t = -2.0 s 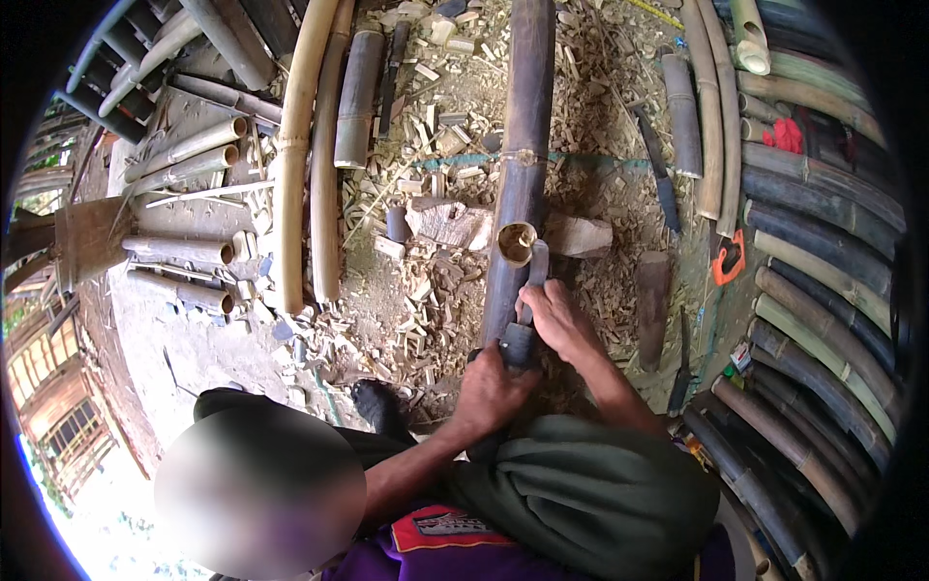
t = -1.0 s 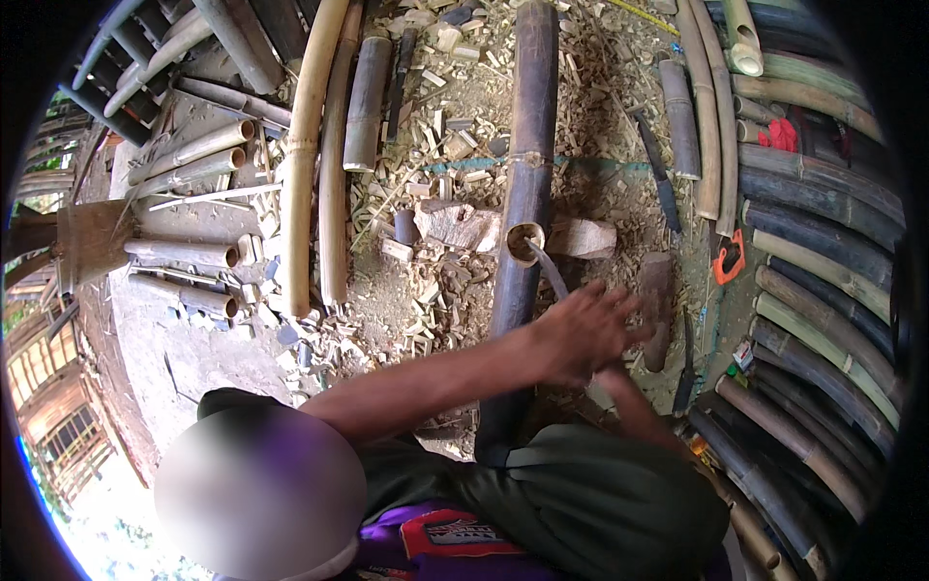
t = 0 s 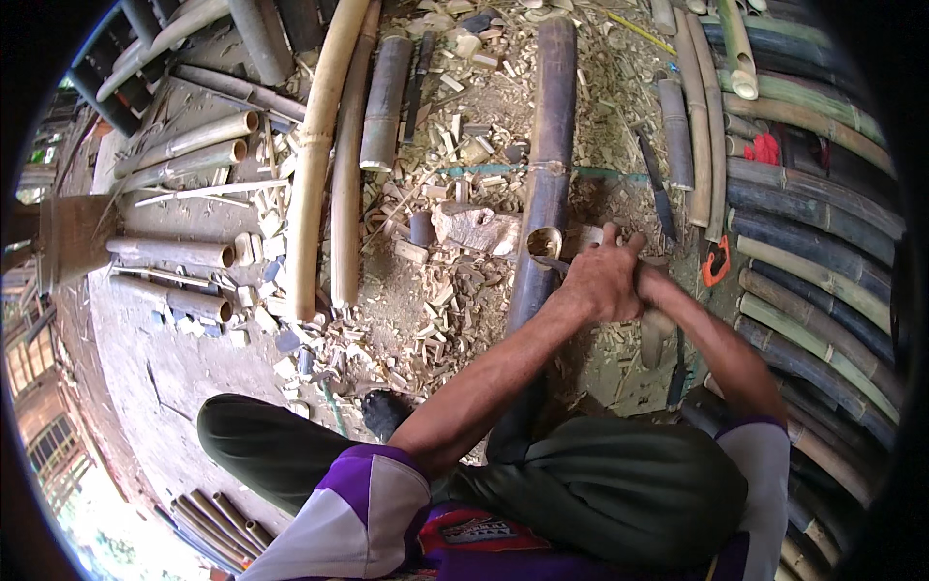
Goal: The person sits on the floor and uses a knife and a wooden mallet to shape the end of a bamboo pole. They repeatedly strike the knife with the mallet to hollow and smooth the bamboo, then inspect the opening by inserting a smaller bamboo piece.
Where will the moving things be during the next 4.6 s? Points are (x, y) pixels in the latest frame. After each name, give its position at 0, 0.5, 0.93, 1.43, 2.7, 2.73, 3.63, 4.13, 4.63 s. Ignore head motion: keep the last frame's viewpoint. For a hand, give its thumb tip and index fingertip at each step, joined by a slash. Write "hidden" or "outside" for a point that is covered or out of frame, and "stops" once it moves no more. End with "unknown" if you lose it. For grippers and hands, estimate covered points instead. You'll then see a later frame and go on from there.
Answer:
carving knife with black-wrapped handle: (607, 276) (526, 315) (591, 305) (591, 294) (599, 332) stops
short grey bamboo piece: (385, 103) (385, 103) (382, 97) (423, 162) (528, 265) (527, 266) (614, 252) (603, 268) (586, 254)
left hand: (631, 306)/(637, 237) (556, 304)/(606, 261) (384, 145)/(350, 131) (430, 130)/(420, 113) (521, 281)/(550, 221) (524, 283)/(553, 222) (604, 296)/(655, 250) (586, 290)/(605, 246) (575, 286)/(598, 217)
right hand: (605, 291)/(602, 277) (543, 277)/(522, 280) (583, 308)/(607, 288) (585, 310)/(602, 289) (515, 333)/(561, 293) (519, 333)/(561, 291) (593, 250)/(602, 205) (591, 205)/(588, 153) (630, 212)/(610, 165)

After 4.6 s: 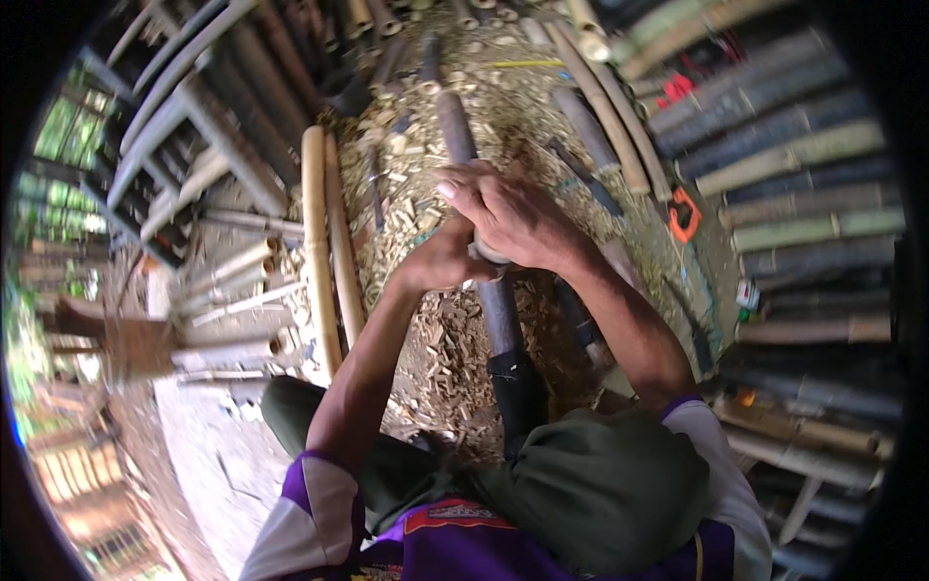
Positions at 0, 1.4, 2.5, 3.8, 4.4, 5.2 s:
carving knife with black-wrapped handle: (581, 320) (476, 349) (464, 293) (448, 313) (473, 297) (530, 221)
short grey bamboo piece: (491, 250) (367, 283) stops
left hand: (492, 277)/(500, 222) (454, 369)/(442, 351) (458, 314)/(446, 310) (424, 323)/(420, 314) (461, 313)/(456, 310) (521, 227)/(497, 174)
right hand: (460, 198)/(455, 179) (492, 308)/(482, 315) (476, 245)/(474, 257) (461, 284)/(451, 292) (491, 290)/(476, 295) (525, 231)/(509, 214)

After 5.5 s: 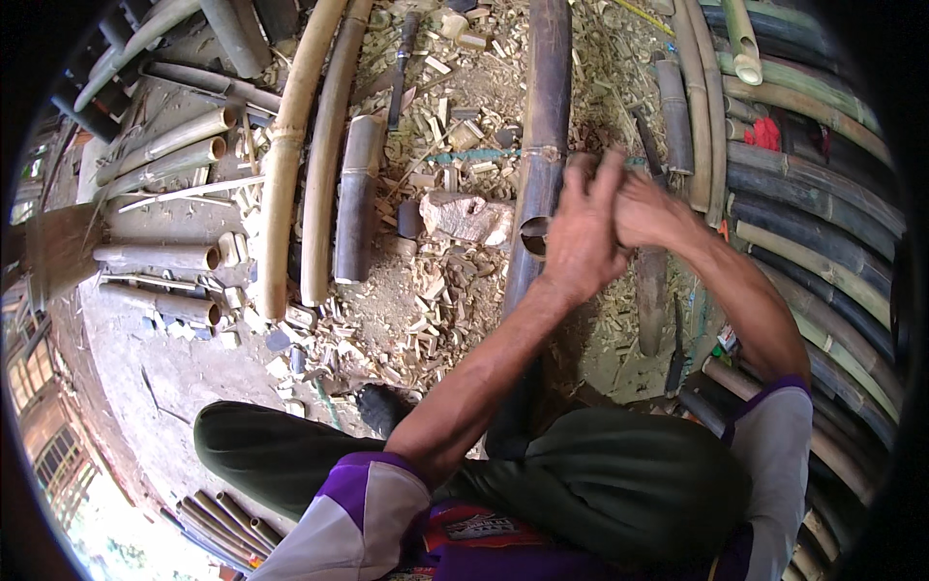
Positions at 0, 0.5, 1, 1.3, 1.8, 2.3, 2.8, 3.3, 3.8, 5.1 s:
carving knife with black-wrapped handle: (602, 211) (571, 307) (581, 315) (604, 254) (593, 193) (572, 312) (493, 305) (468, 312) (482, 314) (588, 310)
left hand: (615, 240)/(614, 155) (565, 332)/(617, 292) (569, 334)/(627, 302) (600, 301)/(648, 258) (600, 224)/(591, 153) (572, 323)/(616, 278) (460, 325)/(455, 305) (474, 343)/(451, 327) (499, 353)/(471, 331) (404, 51)/(382, 39)
right hand: (603, 233)/(593, 212) (560, 297)/(555, 278) (552, 259)/(561, 248) (590, 250)/(594, 230) (562, 209)/(560, 200) (555, 275)/(564, 257) (528, 275)/(508, 283) (507, 262)/(498, 275) (510, 269)/(507, 287) (600, 318)/(629, 302)

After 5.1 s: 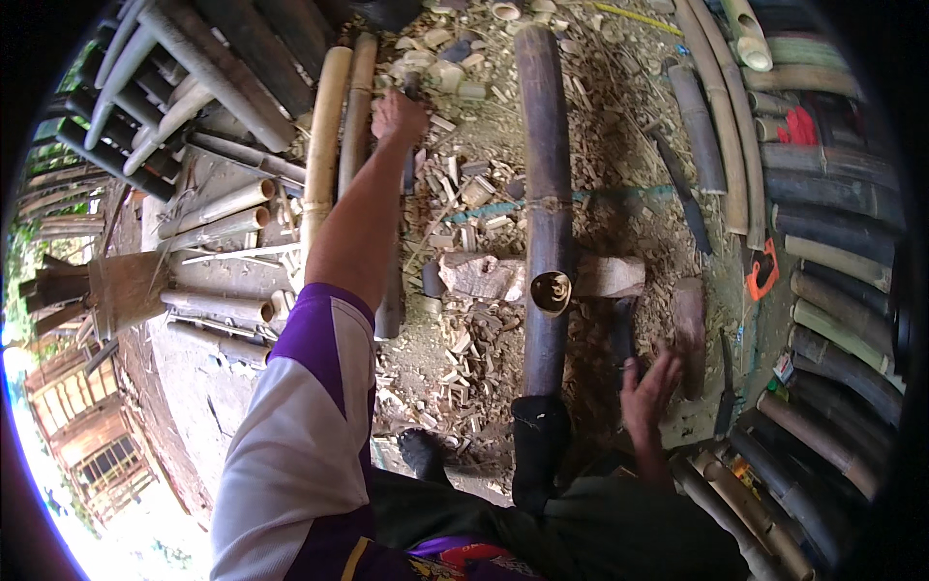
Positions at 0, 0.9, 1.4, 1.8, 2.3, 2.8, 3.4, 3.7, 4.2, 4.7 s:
metal chisel: (409, 128) (458, 283) (490, 284) (503, 296) (523, 319) (483, 350) (529, 341) (607, 341) (618, 333) (617, 297)
wooden mallet: (690, 337) (690, 267) (402, 267) (362, 275) (473, 286) (500, 266) (489, 301) (709, 299) (687, 334) (679, 334)
left hand: (415, 106)/(393, 97) (443, 234)/(463, 245) (480, 223)/(481, 207) (538, 253)/(535, 222) (545, 256)/(545, 239) (521, 297)/(538, 292) (561, 267)/(548, 239) (643, 348)/(642, 324) (642, 323)/(634, 304) (641, 299)/(634, 271)
right hand: (640, 361)/(671, 342) (688, 377)/(686, 297) (562, 354)/(473, 224) (555, 377)/(481, 288) (600, 358)/(561, 276) (614, 393)/(614, 264) (612, 392)/(599, 311) (688, 422)/(750, 352) (674, 400)/(733, 363) (656, 418)/(713, 360)

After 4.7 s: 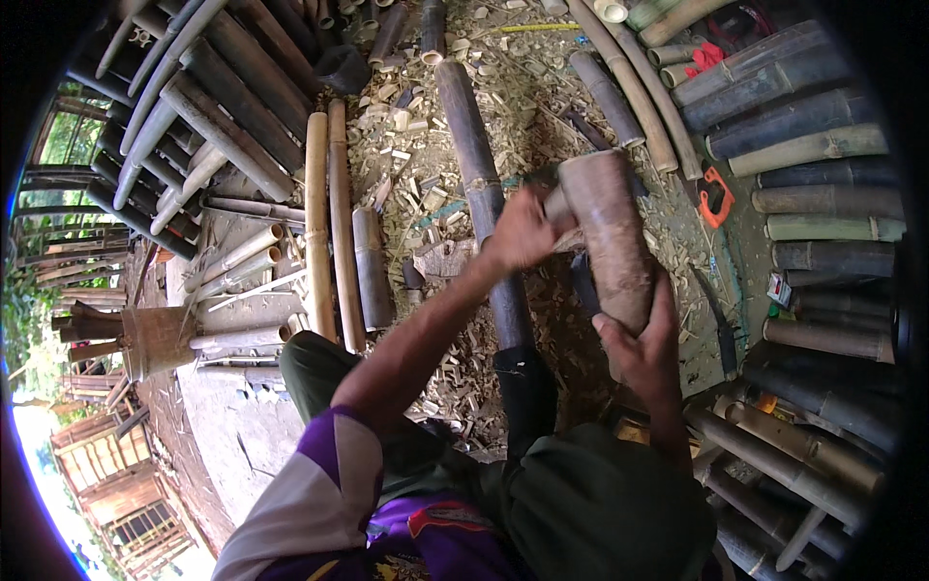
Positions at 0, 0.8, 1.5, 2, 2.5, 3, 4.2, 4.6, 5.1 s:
short grey bamboo piece: (372, 269) (372, 269) (385, 253) (481, 223) (505, 242) (507, 240) (490, 232) (406, 203) (379, 266)
metal chisel: (534, 221) (418, 197) (375, 290) stops
wooden mallet: (613, 247) (605, 211) (537, 296) (580, 251) (531, 214) (564, 166) (605, 189) (608, 195) (605, 198)
left hand: (580, 237)/(573, 220) (465, 191)/(468, 199) (402, 244)/(379, 230) (512, 252)/(515, 183) (521, 275)/(541, 212) (516, 284)/(533, 221) (538, 244)/(515, 208) (399, 144)/(385, 147) (437, 269)/(407, 251)
right hand: (610, 321)/(652, 259) (602, 289)/(647, 211) (537, 347)/(563, 281) (567, 313)/(599, 252) (561, 314)/(603, 191) (555, 314)/(620, 177) (621, 227)/(632, 185) (611, 231)/(625, 193) (599, 315)/(612, 302)

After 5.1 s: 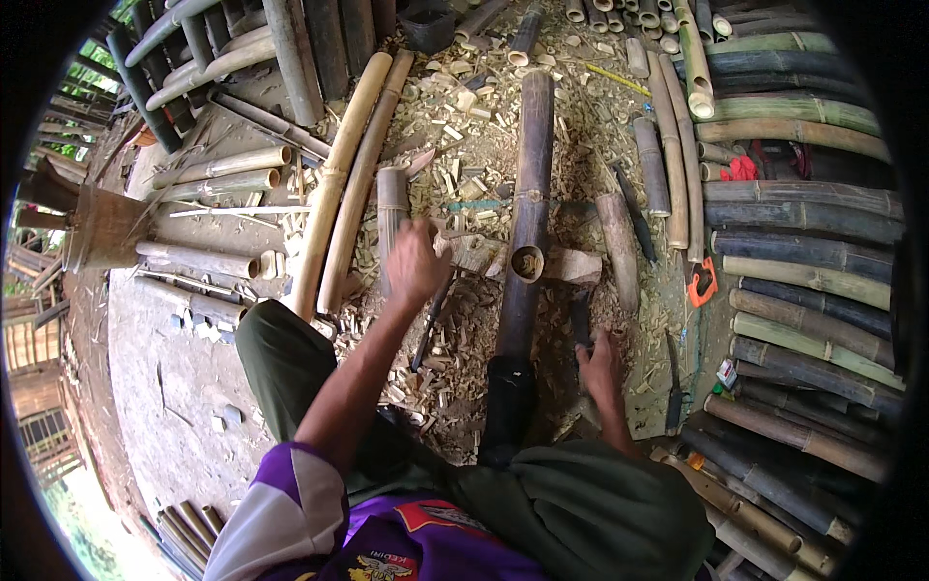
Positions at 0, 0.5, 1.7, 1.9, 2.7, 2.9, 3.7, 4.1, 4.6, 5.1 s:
long dark bamboo pole with a hole: (530, 232) (529, 226) (538, 154) (538, 156) (546, 163) (532, 182) (535, 183) (544, 157) (540, 121) (532, 82)
left hand: (448, 257)/(423, 228) (459, 266)/(465, 230) (494, 255)/(494, 230) (490, 256)/(493, 230) (493, 256)/(495, 231) (484, 256)/(486, 230) (490, 257)/(492, 229) (493, 259)/(494, 228) (478, 272)/(483, 234) (538, 219)/(510, 205)
right hand: (578, 346)/(591, 338) (528, 340)/(542, 342) (506, 371)/(551, 355) (496, 383)/(537, 373) (515, 299)/(557, 294) (496, 363)/(536, 347) (524, 337)/(561, 333) (514, 320)/(548, 317) (503, 325)/(538, 309) (488, 311)/(505, 303)

